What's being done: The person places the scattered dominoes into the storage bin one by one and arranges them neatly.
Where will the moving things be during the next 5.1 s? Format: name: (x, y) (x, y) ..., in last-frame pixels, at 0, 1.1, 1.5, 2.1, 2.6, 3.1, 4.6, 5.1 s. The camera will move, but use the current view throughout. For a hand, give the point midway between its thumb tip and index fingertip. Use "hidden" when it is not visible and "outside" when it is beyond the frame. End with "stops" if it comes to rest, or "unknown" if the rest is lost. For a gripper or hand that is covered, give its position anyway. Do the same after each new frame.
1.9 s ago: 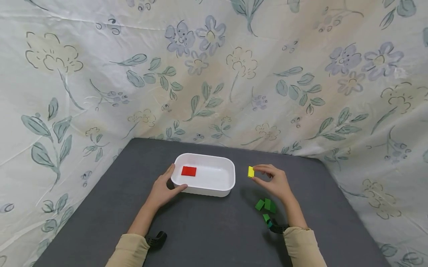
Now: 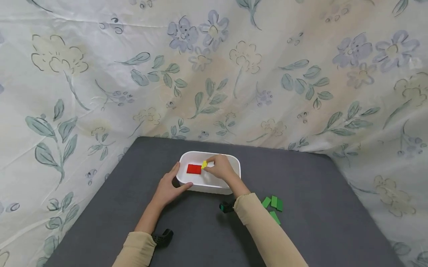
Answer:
right hand: (206, 166) (205, 170) (205, 170) (219, 161) (258, 169) (276, 187) (284, 206) (283, 208)

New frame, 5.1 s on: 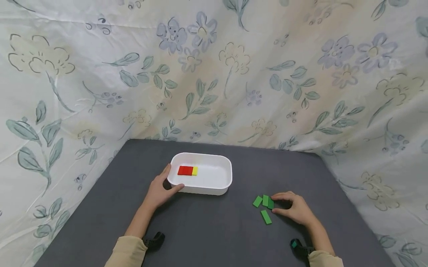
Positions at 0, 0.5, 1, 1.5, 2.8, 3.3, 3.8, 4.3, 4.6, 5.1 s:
dark green domino: (271, 203) (272, 204) (272, 203) (276, 191) (231, 170) (214, 168) (202, 165) (199, 166) (200, 169) (198, 170)
right hand: (273, 205) (274, 207) (274, 205) (278, 194) (233, 172) (216, 169) (204, 166) (200, 167) (201, 169) (200, 172)

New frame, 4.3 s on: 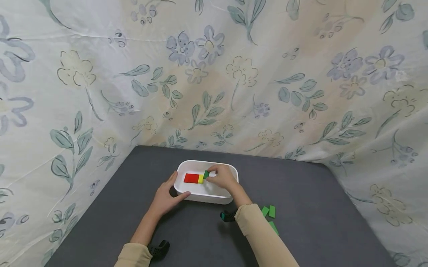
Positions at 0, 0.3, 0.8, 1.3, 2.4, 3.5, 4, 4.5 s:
right hand: (207, 176) (208, 179) (206, 181) (207, 180) (208, 173) (266, 192) (277, 204) (274, 213)

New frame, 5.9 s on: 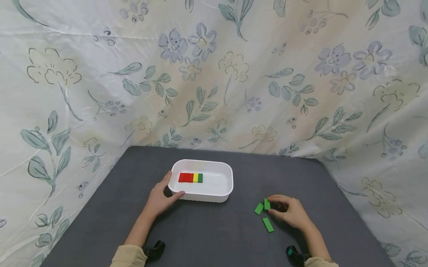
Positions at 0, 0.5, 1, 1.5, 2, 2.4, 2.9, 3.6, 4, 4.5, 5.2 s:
light green domino: (267, 204) (268, 192) (256, 184) (240, 179) (224, 174) (214, 172) (208, 171) (204, 175) stops
right hand: (269, 207) (270, 195) (259, 186) (242, 180) (226, 176) (216, 173) (209, 172) (207, 176) (206, 177) (205, 179) (210, 172)

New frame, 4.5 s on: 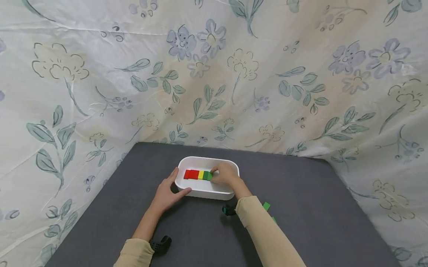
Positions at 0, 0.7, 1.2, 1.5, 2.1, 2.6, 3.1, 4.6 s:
light green domino: (266, 206) (266, 206) (266, 206) (266, 206) (266, 206) (266, 206) (266, 208) (271, 193)
right hand: (212, 178) (217, 172) (241, 180) (255, 186) (270, 198) (270, 205) (267, 210) (272, 194)

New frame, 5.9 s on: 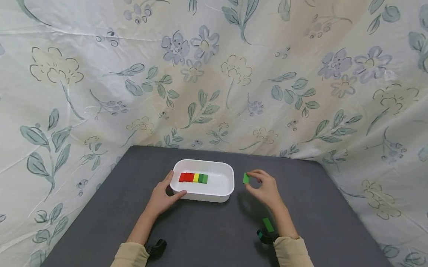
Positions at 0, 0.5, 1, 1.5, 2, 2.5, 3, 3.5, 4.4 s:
light green domino: (246, 179) (233, 181) (223, 181) (215, 180) (212, 178) (209, 179) stops
right hand: (248, 180) (234, 182) (225, 182) (217, 180) (213, 179) stops

